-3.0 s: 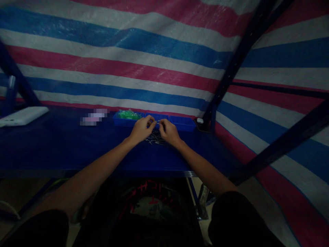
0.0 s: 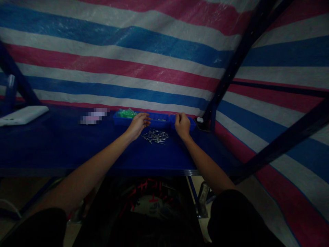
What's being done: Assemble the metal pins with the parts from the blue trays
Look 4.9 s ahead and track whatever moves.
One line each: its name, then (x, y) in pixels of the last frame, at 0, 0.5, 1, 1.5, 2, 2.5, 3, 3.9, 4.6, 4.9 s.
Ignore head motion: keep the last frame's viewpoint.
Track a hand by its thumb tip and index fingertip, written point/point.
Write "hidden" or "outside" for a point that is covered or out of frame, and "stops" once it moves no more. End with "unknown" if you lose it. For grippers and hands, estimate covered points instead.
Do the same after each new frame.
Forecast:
metal pin: hidden hidden hidden hidden hidden hidden (153, 129) (157, 123) (155, 125) (155, 125)
left hand: (147, 116)/(149, 116) (145, 112)/(150, 116) (144, 112)/(151, 114) (154, 119)/(156, 122) (149, 133)/(147, 132) (145, 134)/(145, 135) (151, 130)/(153, 127) (156, 123)/(155, 123) (152, 124)/(153, 122) (152, 125)/(153, 123)
right hand: (177, 114)/(176, 117) (186, 118)/(186, 117) (182, 118)/(181, 118) (179, 118)/(178, 116) (156, 131)/(158, 130) (155, 132)/(156, 131) (155, 131)/(155, 128) (158, 125)/(157, 127) (157, 128)/(157, 131) (157, 128)/(157, 131)

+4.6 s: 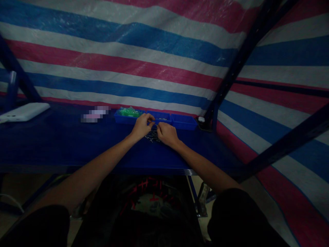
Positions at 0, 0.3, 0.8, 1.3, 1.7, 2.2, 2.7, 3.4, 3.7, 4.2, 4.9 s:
left hand: (153, 123)/(154, 121) (153, 123)/(155, 122) (154, 126)/(157, 124) (155, 125)/(158, 123) (156, 124)/(157, 119) (156, 124)/(158, 120) (154, 121)/(150, 115) (154, 122)/(155, 121) (152, 123)/(157, 118) (152, 124)/(156, 124) (154, 121)/(156, 120)
right hand: (158, 127)/(158, 130) (158, 127)/(158, 130) (159, 126)/(159, 130) (160, 125)/(159, 130) (160, 124)/(160, 129) (160, 124)/(160, 128) (159, 125)/(158, 128) (158, 128)/(159, 131) (158, 129)/(158, 131) (157, 130)/(158, 132) (160, 123)/(159, 122)

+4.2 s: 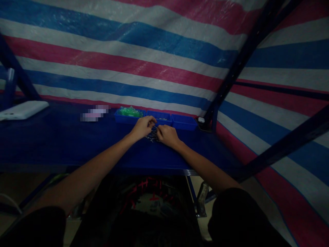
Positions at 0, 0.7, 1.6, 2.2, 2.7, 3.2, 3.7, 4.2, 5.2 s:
metal pin: (156, 126) (158, 121) (159, 120) (164, 120) (166, 119) (164, 119) stops
right hand: (158, 130)/(158, 132) (161, 123)/(160, 122) (162, 122)/(161, 124) (164, 120)/(163, 123) (165, 120)/(164, 123) (166, 119)/(166, 125) (163, 122)/(163, 121) (163, 121)/(162, 121) (166, 120)/(164, 121)

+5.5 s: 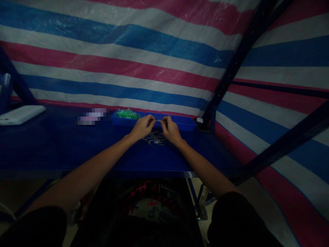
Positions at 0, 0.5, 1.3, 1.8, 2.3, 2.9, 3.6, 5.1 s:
metal pin: (158, 121) (185, 116) hidden hidden hidden hidden hidden hidden
metal pin: hidden hidden (153, 130) (155, 127) (155, 123) (156, 122) (157, 122) (155, 125)
left hand: (156, 122)/(156, 122) (146, 129)/(147, 129) (148, 130)/(149, 130) (153, 128)/(156, 124) (152, 122)/(151, 126) (153, 120)/(152, 126) (155, 122)/(154, 124) (153, 124)/(154, 125)
right hand: (161, 122)/(161, 121) (183, 114)/(183, 116) (155, 131)/(156, 128) (157, 130)/(156, 128) (157, 127)/(157, 124) (158, 125)/(159, 122) (160, 124)/(160, 123) (157, 129)/(157, 127)

